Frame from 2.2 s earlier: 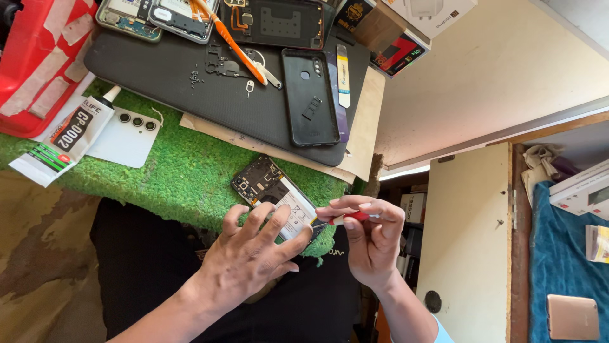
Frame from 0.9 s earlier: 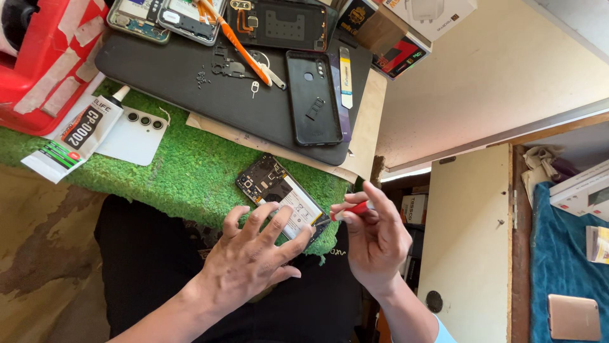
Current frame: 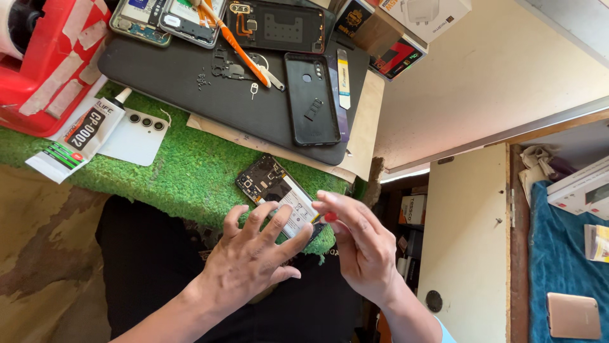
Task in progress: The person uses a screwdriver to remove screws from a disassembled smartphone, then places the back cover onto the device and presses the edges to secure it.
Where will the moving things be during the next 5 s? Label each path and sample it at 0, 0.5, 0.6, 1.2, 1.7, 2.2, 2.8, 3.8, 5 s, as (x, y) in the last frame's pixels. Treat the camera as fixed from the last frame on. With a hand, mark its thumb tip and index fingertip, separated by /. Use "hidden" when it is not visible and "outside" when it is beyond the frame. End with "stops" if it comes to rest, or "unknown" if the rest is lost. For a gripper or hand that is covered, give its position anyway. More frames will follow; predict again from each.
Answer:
red and white screwdriver: (330, 217) (331, 218) (330, 221) (325, 222) hidden hidden (352, 193) (322, 79) (305, 81)
left hand: (298, 279)/(309, 228) (295, 274)/(308, 227) (296, 273)/(310, 227) (297, 264)/(308, 225) (295, 255)/(304, 224) stops
right hand: (334, 222)/(328, 198) (339, 222)/(335, 204) (329, 217)/(333, 203) (334, 221)/(328, 205) (323, 222)/(323, 212) (326, 228)/(325, 215) (347, 191)/(353, 158) (315, 88)/(318, 82) (312, 82)/(316, 82)

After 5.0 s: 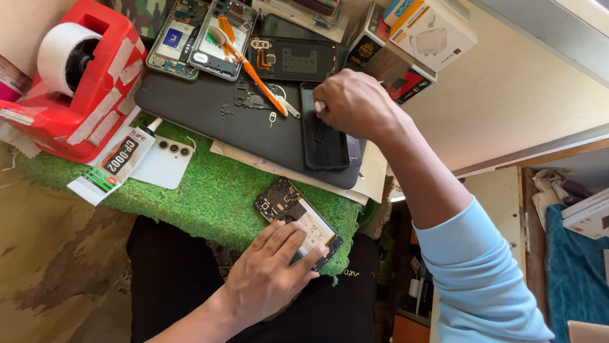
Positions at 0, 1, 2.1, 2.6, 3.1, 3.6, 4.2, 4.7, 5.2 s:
red and white screwdriver: (319, 107) (373, 237) (356, 254) (381, 222) (381, 230) (367, 233) stops
left hand: (313, 276)/(321, 248) (307, 278)/(308, 239) (304, 270)/(312, 242) (310, 282)/(326, 252) stops
right hand: (325, 108)/(328, 108) (357, 236)/(365, 236) (345, 248)/(339, 240) (376, 235)/(372, 195) (384, 232)/(390, 209) (370, 235)/(380, 221) (374, 228)/(384, 210) (378, 230)/(388, 212) (378, 235)/(386, 220)

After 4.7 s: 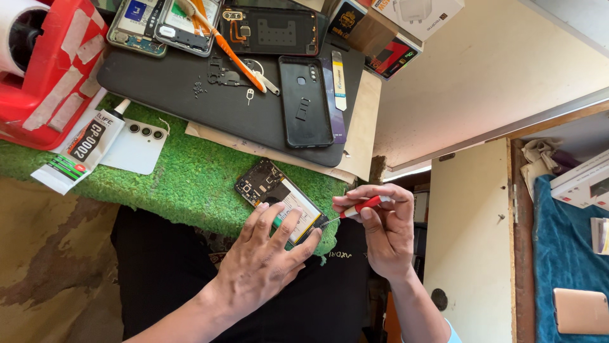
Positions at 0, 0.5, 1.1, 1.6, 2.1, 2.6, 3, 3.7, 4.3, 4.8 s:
red and white screwdriver: (360, 207) (358, 209) (355, 212) (356, 212) (356, 212) (355, 214) (342, 223) (334, 224) (336, 220) (337, 217)
right hand: (366, 208)/(375, 189) (366, 212)/(373, 197) (360, 215)/(367, 199) (357, 216)/(367, 198) (360, 216)/(369, 199) (356, 219)/(367, 200) (340, 228)/(343, 205) (332, 223)/(336, 206) (323, 222)/(332, 204) (339, 221)/(335, 206)

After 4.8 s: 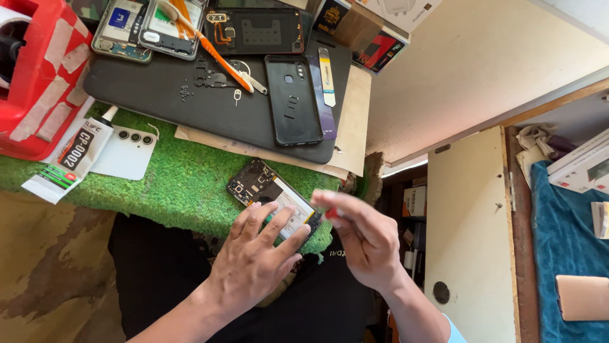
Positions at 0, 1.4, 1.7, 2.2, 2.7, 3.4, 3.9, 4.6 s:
red and white screwdriver: (331, 213) hidden (372, 174) (314, 118) (312, 119) (334, 173) (319, 179) (296, 165)
left hand: (294, 259)/(305, 226) (293, 251)/(305, 225) (304, 257)/(307, 230) (306, 271)/(304, 243) (306, 271)/(305, 242) (279, 261)/(257, 219) (267, 250)/(241, 209) (269, 250)/(242, 201)
right hand: (334, 217)/(329, 202) (322, 226)/(324, 217) (368, 177)/(389, 152) (316, 119)/(325, 89) (315, 121)/(324, 93) (346, 166)/(348, 136) (328, 173)/(330, 147) (303, 159)/(307, 138)

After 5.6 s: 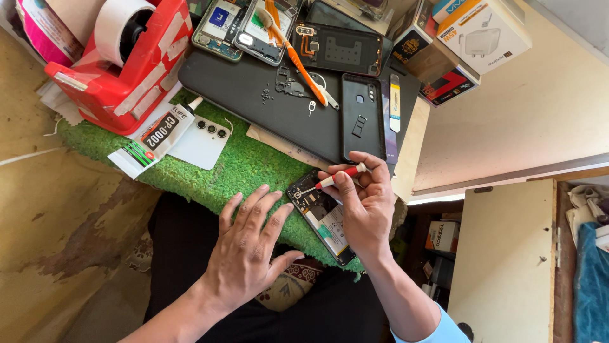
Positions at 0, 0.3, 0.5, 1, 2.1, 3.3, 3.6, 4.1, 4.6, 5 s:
left hand: (300, 259)/(287, 206) (300, 258)/(287, 204) (298, 256)/(287, 203) (289, 250)/(288, 201) (287, 250)/(287, 203) (293, 258)/(306, 223) (292, 261)/(301, 229) (294, 258)/(302, 226) stops
right hand: (341, 173)/(349, 155) (339, 175)/(348, 155) (337, 177)/(347, 154) (336, 178)/(347, 155) (331, 184)/(345, 158) (299, 197)/(289, 182) (301, 203)/(279, 190) (286, 187)/(286, 172) (298, 197)/(291, 179) (307, 191)/(293, 175)

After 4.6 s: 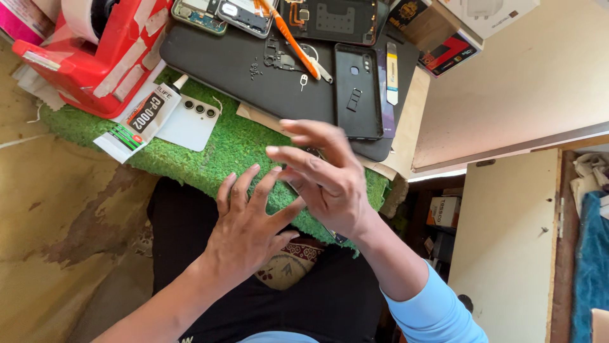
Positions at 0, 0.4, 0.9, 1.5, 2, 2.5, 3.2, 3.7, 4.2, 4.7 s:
red and white screwdriver: hidden hidden hidden (416, 186) (362, 222) (364, 228) (328, 193) stops
opened smartphone with exposed white battery: (319, 210) (319, 210) (319, 210) (319, 210) (322, 192) (307, 186) (262, 135) stops
left hand: (293, 236)/(302, 202) (293, 233)/(303, 201) (291, 232)/(301, 201) (315, 248)/(316, 172) (325, 261)/(308, 173) (308, 211)/(308, 182) (237, 123)/(282, 124) (215, 118)/(284, 118) (212, 119)/(277, 116) (227, 121)/(278, 117)
right hand: (294, 175)/(285, 156) (303, 168)/(287, 152) (304, 169)/(277, 154) (399, 185)/(400, 155) (320, 238)/(359, 186) (310, 234)/(343, 187) (344, 109)/(356, 91) (344, 106)/(360, 90) (322, 126)/(331, 121) (320, 113)/(326, 104)

